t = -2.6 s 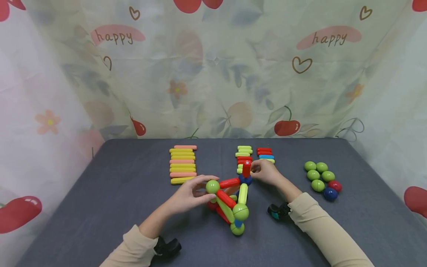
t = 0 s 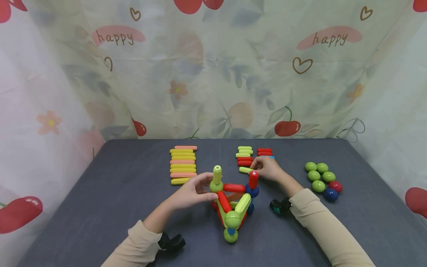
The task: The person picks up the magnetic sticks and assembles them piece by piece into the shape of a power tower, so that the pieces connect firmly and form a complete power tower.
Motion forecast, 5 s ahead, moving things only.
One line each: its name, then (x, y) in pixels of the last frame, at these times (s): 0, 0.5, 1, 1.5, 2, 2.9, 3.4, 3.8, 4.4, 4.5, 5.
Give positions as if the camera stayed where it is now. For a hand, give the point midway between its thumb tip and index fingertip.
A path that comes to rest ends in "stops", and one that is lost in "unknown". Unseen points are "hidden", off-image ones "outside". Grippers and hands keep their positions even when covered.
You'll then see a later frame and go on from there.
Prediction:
magnetic stick-and-ball tower: (234, 205) (231, 200) (229, 191) stops
short light-green stick: (246, 171) (257, 159) (252, 177) (248, 182) stops
green ball: (319, 186) (319, 186) (319, 186) (319, 186) (319, 186) (318, 185) (290, 162) (250, 149) (233, 144) stops
right hand: (250, 169) (255, 161) (250, 179) (249, 184) (292, 166) (312, 183) (288, 161) (253, 149) (234, 144) stops

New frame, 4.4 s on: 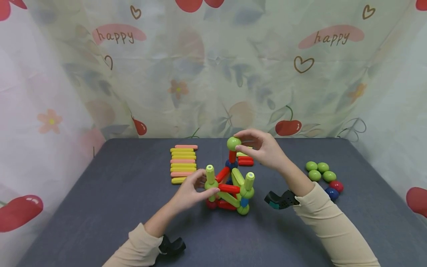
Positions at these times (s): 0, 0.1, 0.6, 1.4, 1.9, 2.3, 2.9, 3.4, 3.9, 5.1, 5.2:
green ball: (314, 176) (314, 176) (314, 176) (314, 176) (313, 175) (313, 175) (279, 161) (254, 169) stops
dark blue ball: (332, 194) (332, 194) (332, 194) (332, 194) (332, 194) (332, 194) (332, 194) (332, 194) hidden (324, 192) (319, 185)
right hand: (235, 144) (236, 143) (236, 142) (294, 150) (310, 170) (309, 172) (279, 161) (258, 167) (280, 161) (318, 188) (314, 183)

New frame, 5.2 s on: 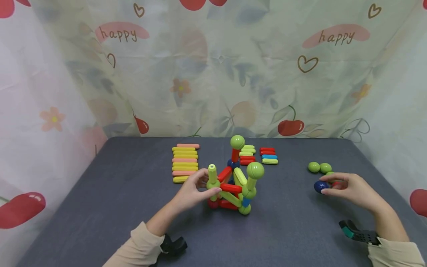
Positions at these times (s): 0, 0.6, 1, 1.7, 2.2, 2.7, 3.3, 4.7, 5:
short light-green stick: (213, 174) (213, 174) (213, 174) (220, 180) (220, 181) (220, 184) stops
dark blue ball: (322, 186) (272, 155) (241, 155) (225, 167) (221, 168) (222, 172) stops
long yellow stick: (181, 179) (181, 179) (181, 179) (181, 179) (181, 179) (181, 179) (188, 179) (222, 158) (225, 161)
left hand: (218, 182) (217, 181) (216, 176) (223, 182) (222, 181) (223, 186) (195, 177) (221, 163) (223, 164)
right hand: (317, 184) (274, 154) (244, 154) (226, 168) (230, 168) (253, 171) stops

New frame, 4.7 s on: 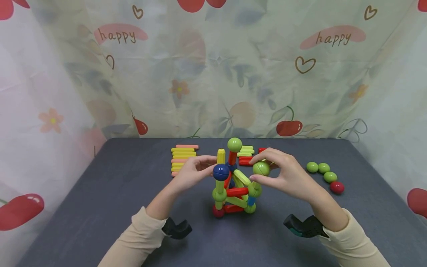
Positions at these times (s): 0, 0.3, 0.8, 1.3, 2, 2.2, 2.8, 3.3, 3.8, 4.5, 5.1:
short light-green stick: (220, 185) (220, 185) (220, 185) (220, 185) (220, 185) (220, 185) (250, 230) (240, 206) (219, 184) stops
dark blue ball: (221, 172) (221, 172) (221, 172) (221, 172) (221, 172) (221, 172) (233, 230) (224, 198) (220, 169) stops
long yellow stick: (221, 158) (224, 161) (227, 168) (227, 169) (228, 165) stops
long pink stick: (175, 174) (175, 174) (175, 174) (175, 174) (175, 174) (175, 174) (175, 174) (175, 174) (175, 174) (175, 174) (187, 174)
left hand: (219, 163) (222, 164) (227, 164) (228, 164) (227, 177) (243, 215) (239, 230) (230, 195) (221, 167) (212, 167) (188, 175)
right hand: (250, 171) (249, 171) (239, 163) (239, 164) (247, 168) (248, 170) (248, 170) (247, 171) (247, 171) (251, 168) (252, 168)

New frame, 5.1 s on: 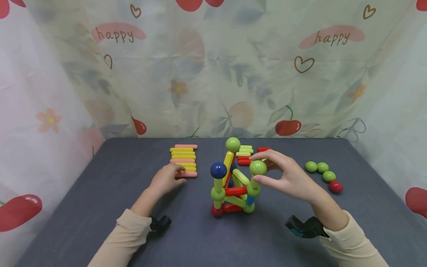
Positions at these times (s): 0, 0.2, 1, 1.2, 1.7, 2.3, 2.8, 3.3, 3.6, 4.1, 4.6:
long pink stick: (186, 174) (186, 176) (194, 146) (202, 144) (237, 154) (238, 169) (237, 173) (238, 177) (238, 178) (240, 178) (241, 179)
left hand: (187, 175) (185, 177) (196, 149) (204, 147) (236, 159) (236, 172) (233, 168) (232, 174) (234, 177) stops

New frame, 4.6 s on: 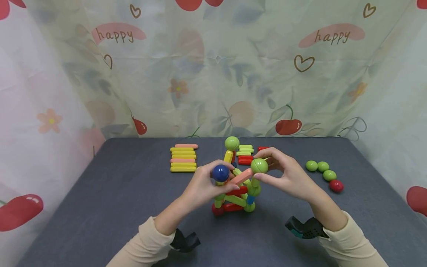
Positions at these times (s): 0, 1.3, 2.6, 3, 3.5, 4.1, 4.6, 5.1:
short light-green stick: (220, 184) (240, 194) (253, 184) (257, 171) stops
short light-green stick: (256, 182) hidden (239, 155) (230, 152) stops
green ball: (232, 144) (217, 152) (215, 160) (222, 165) (226, 167) stops
green ball: (259, 166) (256, 152) (243, 142) (233, 138) stops
dark blue ball: (221, 174) (245, 180) (257, 169) (261, 157) stops
long yellow stick: (228, 158) (227, 176) (233, 178) (240, 174) (244, 175) stops
long pink stick: (240, 178) (250, 167) (245, 167) (243, 160) stops
long yellow stick: (183, 169) (183, 169) (183, 169) (183, 169) (184, 172) (185, 174) (210, 158) (223, 156)
left hand: (234, 177) (230, 197) (214, 180) (218, 186) (200, 175) (187, 174) (212, 155) (225, 161)
right hand: (254, 166) (253, 160) (249, 182) (256, 178) stops

